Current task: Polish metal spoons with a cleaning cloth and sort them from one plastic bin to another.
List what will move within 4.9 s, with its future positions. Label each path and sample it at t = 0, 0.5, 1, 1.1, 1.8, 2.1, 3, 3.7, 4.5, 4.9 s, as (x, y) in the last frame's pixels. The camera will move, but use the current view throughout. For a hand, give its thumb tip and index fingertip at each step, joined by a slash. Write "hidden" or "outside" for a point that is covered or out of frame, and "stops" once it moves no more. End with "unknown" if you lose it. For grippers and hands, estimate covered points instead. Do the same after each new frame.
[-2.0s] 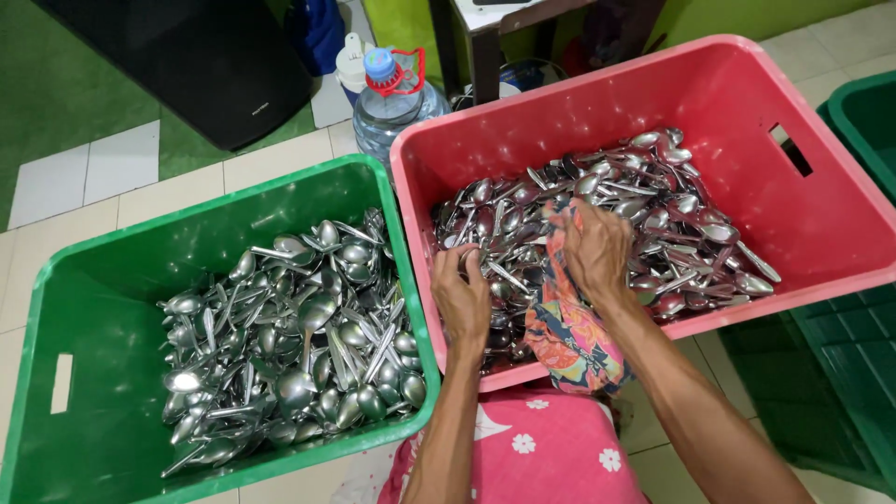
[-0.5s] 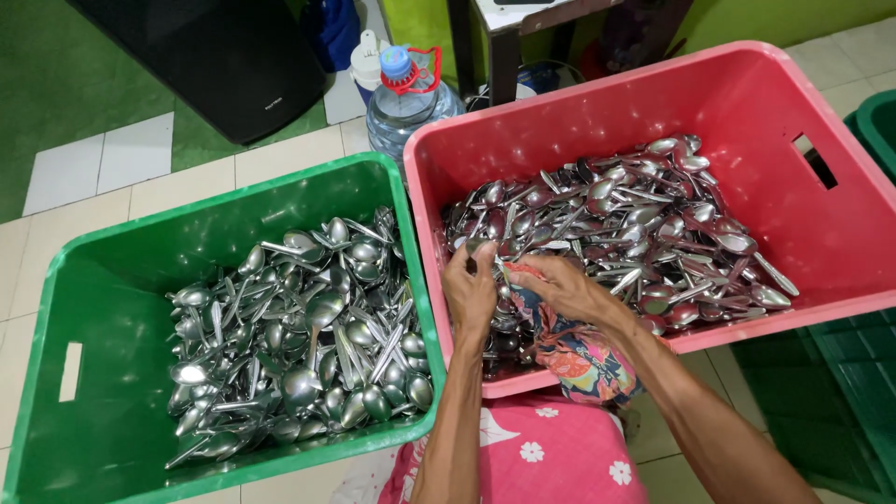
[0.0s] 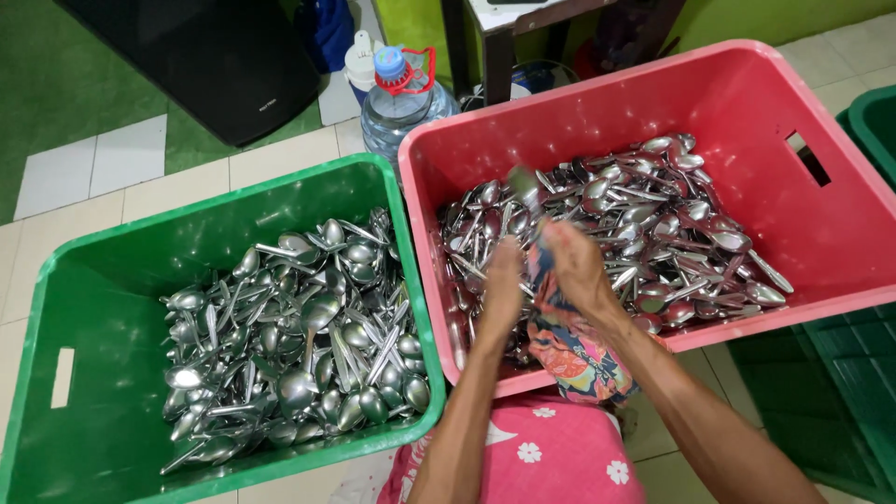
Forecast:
floral cleaning cloth: (568, 333) (600, 330) (572, 346) (572, 345) (575, 342) (577, 332) (577, 338) (579, 327) (580, 323) (579, 333)
metal spoon: (533, 213) (611, 170) (494, 230) (492, 234) (526, 251) (543, 250) (542, 253) (546, 255) (551, 256) (557, 245)
left hand: (504, 242)/(529, 252) (595, 295)/(590, 328) (505, 231)/(529, 224) (500, 236)/(523, 236) (522, 254)/(532, 261) (526, 266)/(535, 269) (532, 269)/(544, 274) (516, 268)/(532, 273) (543, 272)/(558, 282) (560, 269)/(549, 263)
right hand: (547, 235)/(543, 245) (609, 190)/(608, 209) (525, 258)/(524, 268) (522, 262)/(517, 273) (546, 245)/(539, 228) (561, 225)/(563, 218) (558, 226)/(547, 222) (573, 219)/(585, 209) (575, 208)/(556, 204) (562, 216)/(566, 237)

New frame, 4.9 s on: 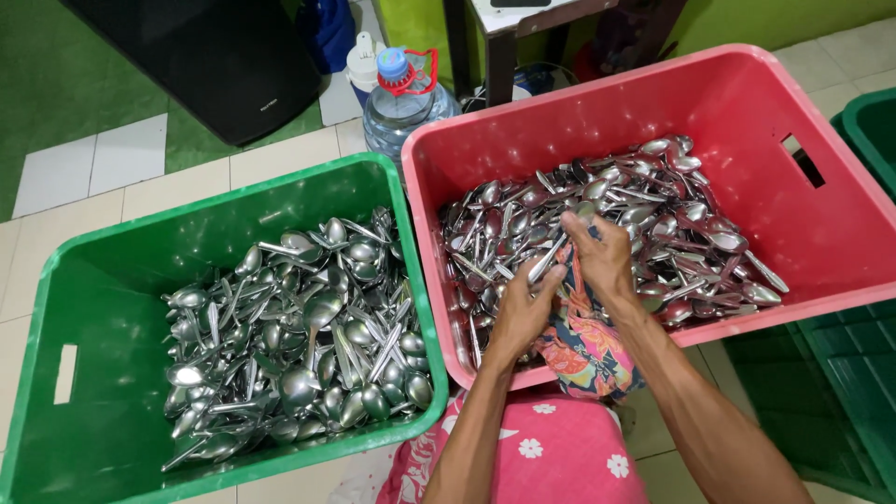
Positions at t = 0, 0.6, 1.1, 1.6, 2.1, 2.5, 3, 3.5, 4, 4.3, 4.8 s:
floral cleaning cloth: (580, 333) (580, 339) (582, 318) (575, 328) (583, 327) (576, 323) (590, 303) (567, 316) (579, 306) (584, 328) (588, 318)
metal spoon: (559, 246) (557, 259) (532, 229) (518, 218) (572, 233) (496, 210) (566, 227) (468, 206) (534, 223) (554, 235) (571, 265)
left hand: (562, 270)/(550, 265) (546, 269)/(548, 295) (519, 261)/(537, 290) (517, 254)/(538, 244) (550, 268)/(566, 284) (493, 242)/(513, 245) (553, 265)/(565, 288) (478, 238)/(495, 233) (533, 260)/(540, 289) (558, 277)/(553, 303) (571, 287)/(566, 267)
right hand: (564, 219)/(567, 239) (567, 230)/(569, 224) (581, 222)/(580, 220) (543, 254)/(534, 232) (565, 250)/(559, 231) (557, 257)/(542, 274) (605, 222)/(599, 222) (538, 293)/(523, 256) (599, 208)/(571, 202) (558, 232)/(555, 221) (623, 206)/(606, 219)

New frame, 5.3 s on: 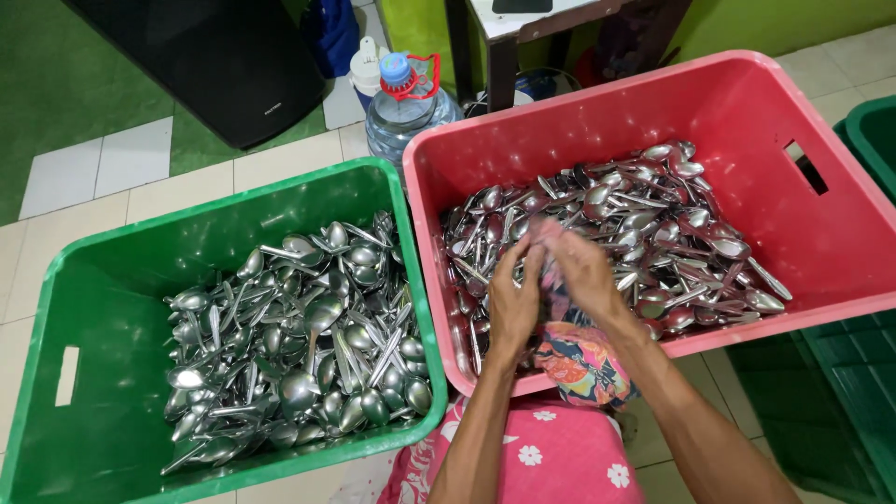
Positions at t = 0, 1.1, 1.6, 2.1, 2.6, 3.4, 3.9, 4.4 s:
metal spoon: (536, 238) (501, 249) (493, 245) (536, 253) (524, 258) (419, 255) hidden hidden
left hand: (539, 251)/(531, 243) (507, 252)/(517, 280) (487, 253)/(512, 252) (533, 275)/(546, 290) (523, 275)/(532, 275) (431, 268)/(453, 265) (429, 274)/(436, 261) (498, 277)/(495, 277)
right hand: (541, 243)/(540, 259) (521, 276)/(527, 284) (554, 248)/(551, 245) (550, 244)/(555, 245) (532, 253)/(522, 237) (582, 227)/(575, 215) (583, 222)/(583, 212) (569, 228)/(569, 222)

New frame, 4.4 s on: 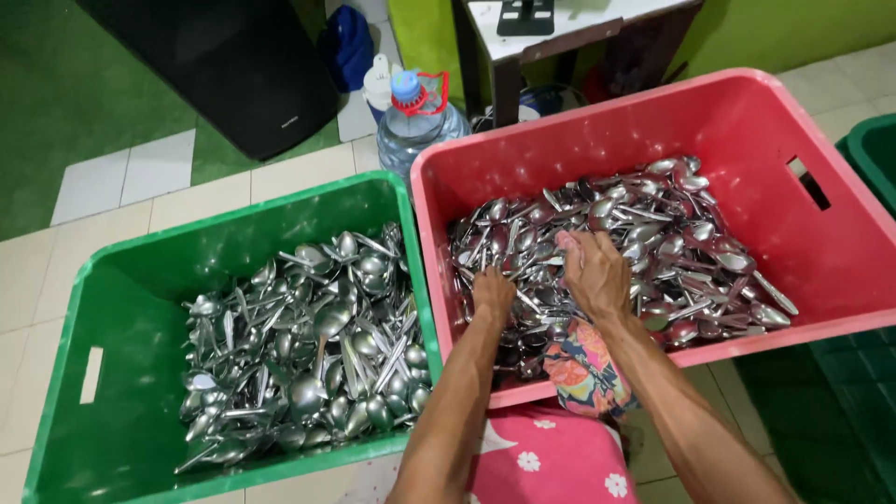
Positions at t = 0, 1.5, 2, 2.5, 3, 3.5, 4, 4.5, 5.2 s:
metal spoon: hidden (516, 268) (519, 278) (516, 287) (525, 273) (519, 268) (519, 272) (528, 284) (525, 288)
left hand: (500, 291)/(498, 292) (512, 287)/(527, 297) (519, 292)/(534, 304) (517, 298)/(527, 300) (520, 290)/(535, 302) (508, 289)/(521, 290) (513, 288)/(524, 291) (522, 296)/(535, 304) (525, 304)/(532, 311)
right hand: (567, 244)/(567, 239) (526, 270)/(508, 252) (531, 264)/(513, 254) (520, 274)/(512, 266) (562, 241)/(554, 234) (561, 244)/(558, 231) (534, 262)/(544, 264) (552, 253)/(557, 253) (532, 268)/(537, 271)

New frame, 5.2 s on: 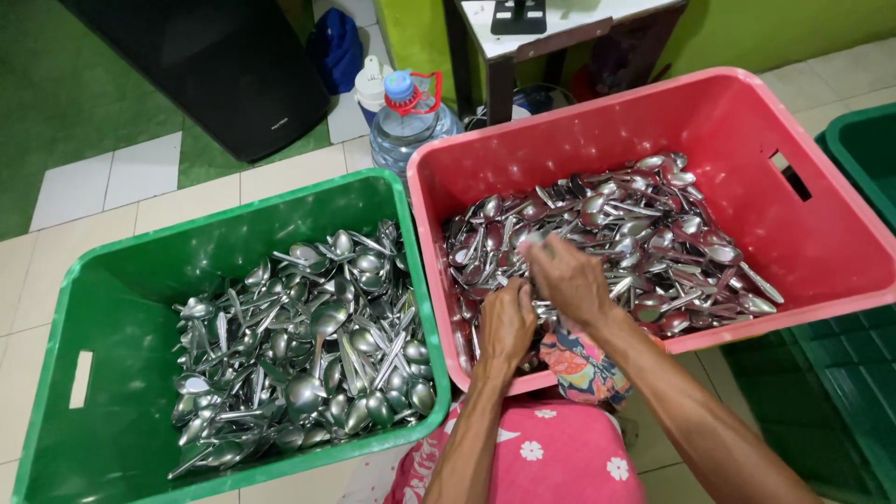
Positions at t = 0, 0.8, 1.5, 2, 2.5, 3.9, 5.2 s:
floral cleaning cloth: (582, 356) (581, 358) (582, 338) (581, 344) (589, 355) (582, 330) (582, 357)
metal spoon: (526, 274) (521, 271) (541, 268) (536, 270) (521, 252) (550, 264) (531, 245)
left hand: (526, 290)/(534, 297) (517, 282)/(530, 291) (530, 281)/(543, 292) (532, 288)/(537, 296) (511, 283)/(531, 285) (556, 292)/(558, 288) (518, 274)/(531, 278)
right hand: (532, 254)/(538, 257) (523, 262)/(534, 264) (564, 232)/(549, 223) (564, 229)/(560, 223) (528, 267)/(524, 262) (573, 234)/(566, 237) (529, 267)/(513, 259)

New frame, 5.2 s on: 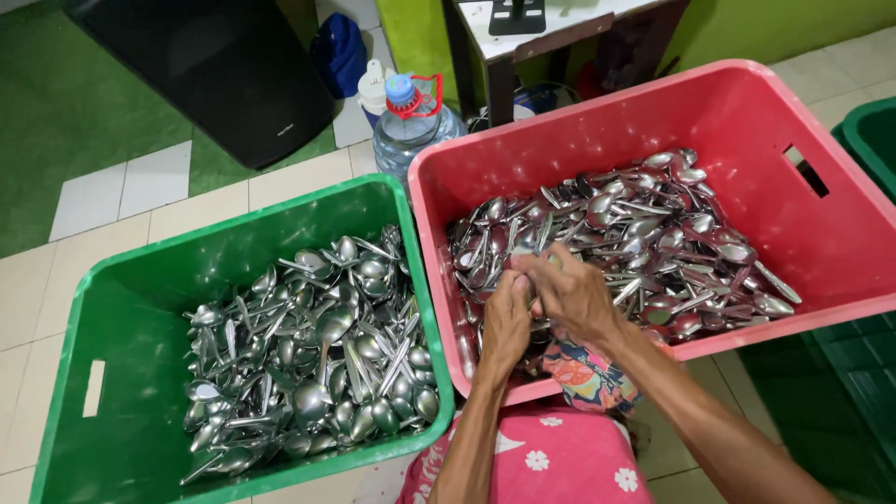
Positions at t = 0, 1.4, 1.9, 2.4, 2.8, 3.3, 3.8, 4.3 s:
floral cleaning cloth: (587, 364) (596, 365) (594, 349) (593, 361) (596, 335) (589, 334) (616, 350) (608, 351)
metal spoon: (535, 252) (521, 250) (543, 272) (512, 260) (490, 277) (521, 282) (532, 296) (512, 270)
left hand: (522, 281)/(535, 285) (522, 297)/(521, 285) (518, 294)/(534, 283) (504, 306)/(517, 276) (489, 288)/(496, 274) (520, 292)/(528, 290) (525, 291)/(530, 290) (523, 274)/(536, 271)
right hand: (533, 273)/(517, 266) (527, 275)/(517, 267) (567, 233)/(559, 225) (546, 260)/(531, 258) (584, 268)/(586, 261) (565, 233)/(555, 217) (576, 292)/(572, 307) (580, 278)/(581, 297)

